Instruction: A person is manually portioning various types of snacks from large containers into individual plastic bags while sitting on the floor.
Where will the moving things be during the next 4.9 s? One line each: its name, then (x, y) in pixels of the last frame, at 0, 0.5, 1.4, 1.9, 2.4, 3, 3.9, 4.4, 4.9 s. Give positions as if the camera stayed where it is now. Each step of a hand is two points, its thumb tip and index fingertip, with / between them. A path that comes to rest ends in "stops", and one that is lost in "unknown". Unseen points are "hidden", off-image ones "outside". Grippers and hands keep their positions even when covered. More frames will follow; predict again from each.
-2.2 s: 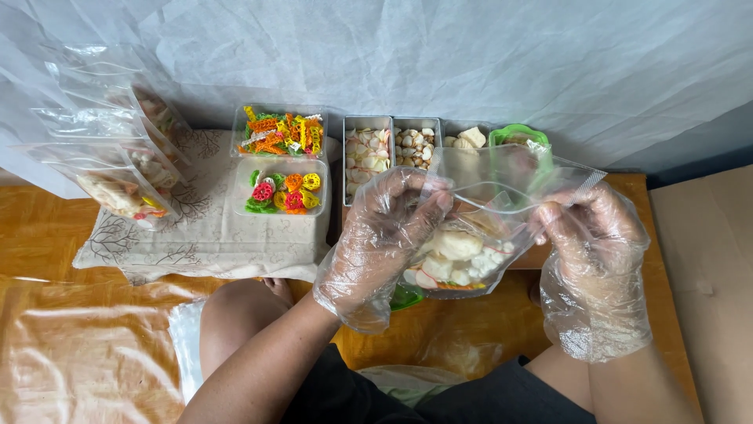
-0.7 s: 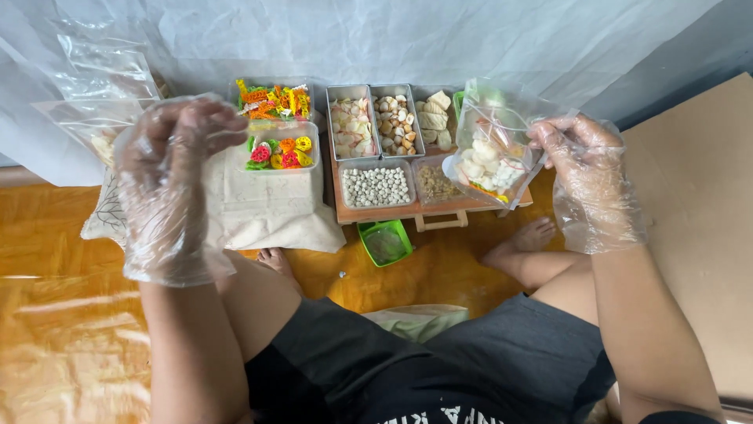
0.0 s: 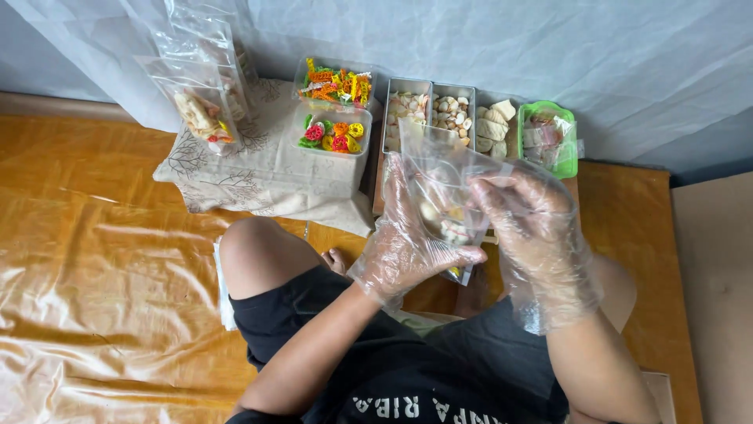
clear zip bag of mixed snacks: (445, 194) (404, 173) (380, 148) (374, 150) (375, 153) (379, 144) (383, 149) stops
left hand: (479, 261)/(392, 162) (436, 176)/(381, 120) (340, 108)/(379, 120) (343, 111)/(388, 126) (344, 118)/(387, 125) (369, 116)/(340, 125) (391, 132)/(347, 112) (385, 138)/(336, 112) (356, 140)/(344, 123)
right hand: (474, 195)/(476, 185) (456, 174)/(450, 149) (430, 196)/(440, 182) (416, 205)/(429, 174) (434, 199)/(430, 175) (454, 194)/(450, 193) (440, 197)/(439, 197) (441, 196)/(450, 199) (441, 204)/(437, 193)

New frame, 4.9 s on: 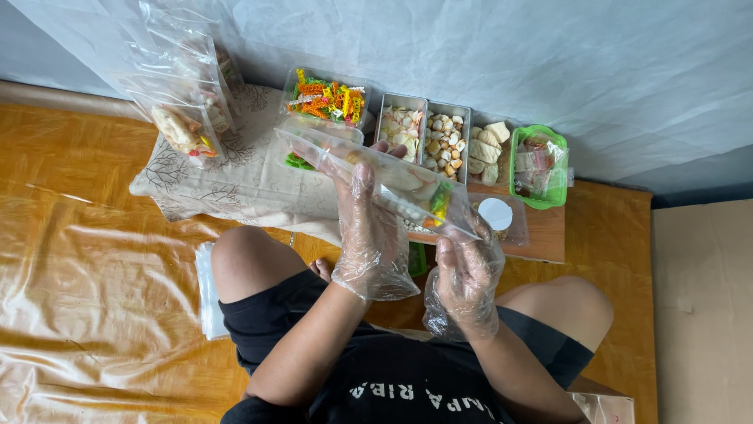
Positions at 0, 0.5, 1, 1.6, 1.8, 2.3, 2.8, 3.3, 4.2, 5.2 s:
clear zip bag of mixed snacks: (386, 179) (370, 191) (382, 213) (385, 199) (372, 183) (369, 181) (363, 182) (377, 163) (387, 155) (386, 172)
left hand: (364, 170)/(350, 144) (338, 198)/(341, 121) (406, 277)/(362, 141) (389, 267)/(368, 123) (377, 245)/(368, 118) (368, 236)/(359, 116) (367, 243)/(360, 119) (395, 186)/(369, 103) (393, 132)/(355, 106) (384, 253)/(380, 103)
right hand: (444, 236)/(441, 225) (469, 237)/(458, 216) (472, 220)/(452, 223) (461, 223)/(446, 215) (462, 227)/(449, 215) (463, 228)/(456, 220) (456, 226)/(452, 231) (459, 234)/(453, 220) (430, 232)/(447, 221) (456, 237)/(464, 213)

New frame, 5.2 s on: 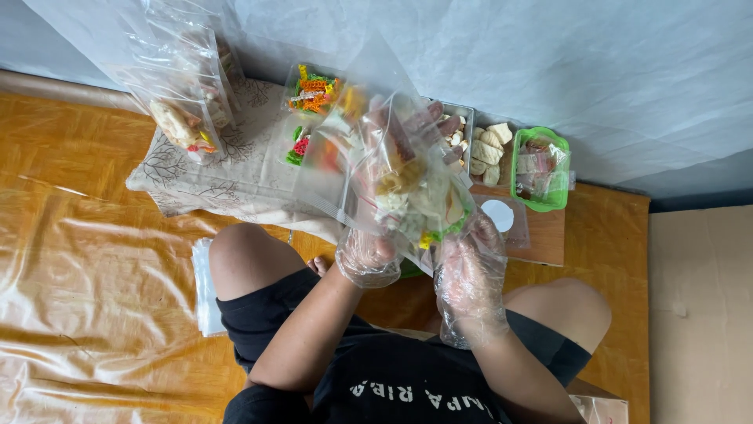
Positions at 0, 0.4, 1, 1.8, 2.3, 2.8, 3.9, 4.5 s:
clear zip bag of mixed snacks: (391, 171) (401, 167) (399, 159) (397, 167) (399, 167) (399, 167) (400, 160) (422, 158)
left hand: (391, 251)/(388, 100) (422, 241)/(357, 133) (387, 196)/(403, 123) (361, 151)/(418, 125) (350, 148)/(425, 120) (378, 169)/(418, 130) (409, 182)/(416, 137) (467, 219)/(417, 122)
right hand: (458, 237)/(467, 213) (462, 227)/(466, 211) (443, 224)/(459, 225) (449, 223)/(459, 222) (456, 221)/(467, 218) (439, 234)/(466, 221) (444, 223)/(468, 215) (480, 216)/(468, 217)

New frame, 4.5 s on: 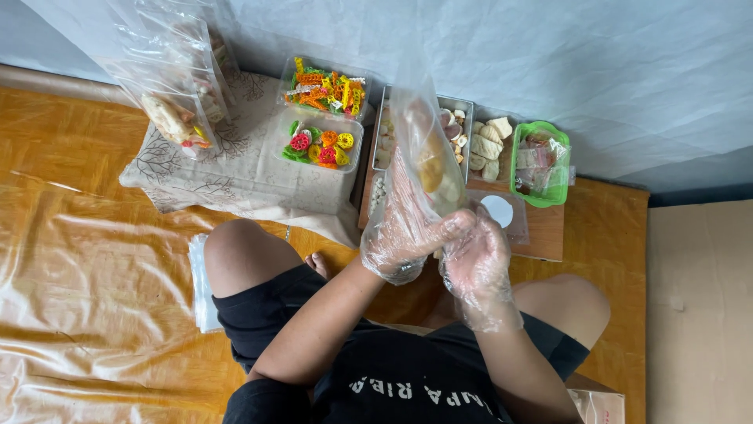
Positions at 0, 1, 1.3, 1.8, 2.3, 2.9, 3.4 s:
clear zip bag of mixed snacks: (426, 153) (483, 199) (514, 207) (593, 208) outside outside outside
left hand: (472, 218)/(422, 116) (501, 275)/(464, 134) (521, 265)/(493, 154) (503, 218)/(457, 122) (412, 200)/(411, 162) (433, 223)/(447, 195) (423, 224)/(435, 197)
right hand: (483, 213)/(471, 214) (503, 221)/(504, 201) (548, 220)/(553, 203) (671, 229)/(684, 231) outside outside outside

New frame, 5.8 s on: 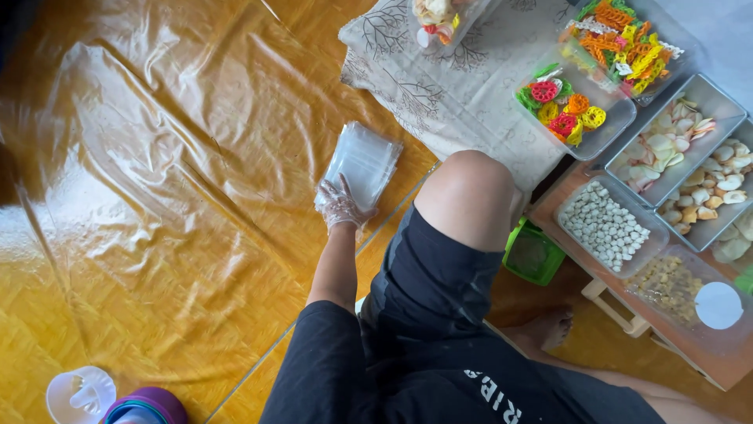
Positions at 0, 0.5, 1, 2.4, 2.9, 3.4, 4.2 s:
empty clear zip bag: (364, 163) (367, 162) (374, 104) (682, 306) (690, 295) (690, 297) (702, 294)
left hand: (380, 207)/(339, 175) (375, 201)/(336, 166) (385, 152)/(331, 98) (751, 280)/outside outside/(740, 261) (747, 271)/(734, 259) (750, 268)/(743, 266)

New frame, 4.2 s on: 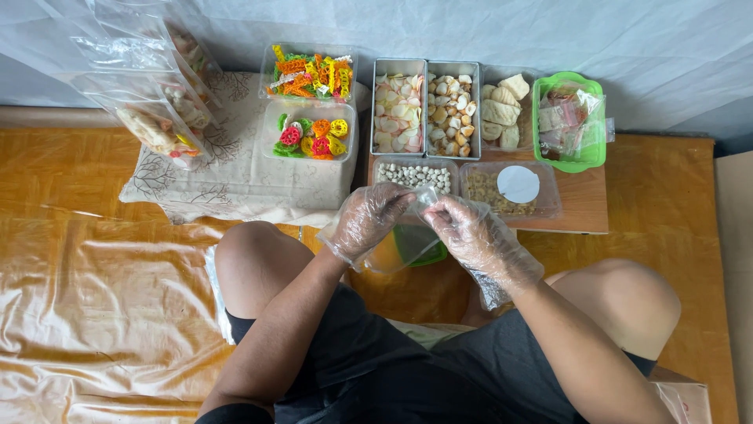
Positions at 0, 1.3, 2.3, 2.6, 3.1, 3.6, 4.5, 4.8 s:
empty clear zip bag: (400, 230) (402, 206) (375, 185) (372, 187) (354, 184) (412, 240) (263, 102) (237, 84)
left hand: (410, 194)/(408, 195) (398, 191)/(361, 146) (396, 194)/(365, 161) (377, 186)/(366, 164) (365, 184)/(337, 153) (402, 296)/(410, 190) (309, 144)/(244, 60) (273, 117)/(204, 53)
right hand: (434, 220)/(434, 217) (432, 253)/(421, 204) (400, 217)/(374, 178) (384, 228)/(359, 190) (393, 223)/(371, 184) (426, 256)/(405, 246) (382, 112)/(380, 96) (326, 136)/(315, 123)

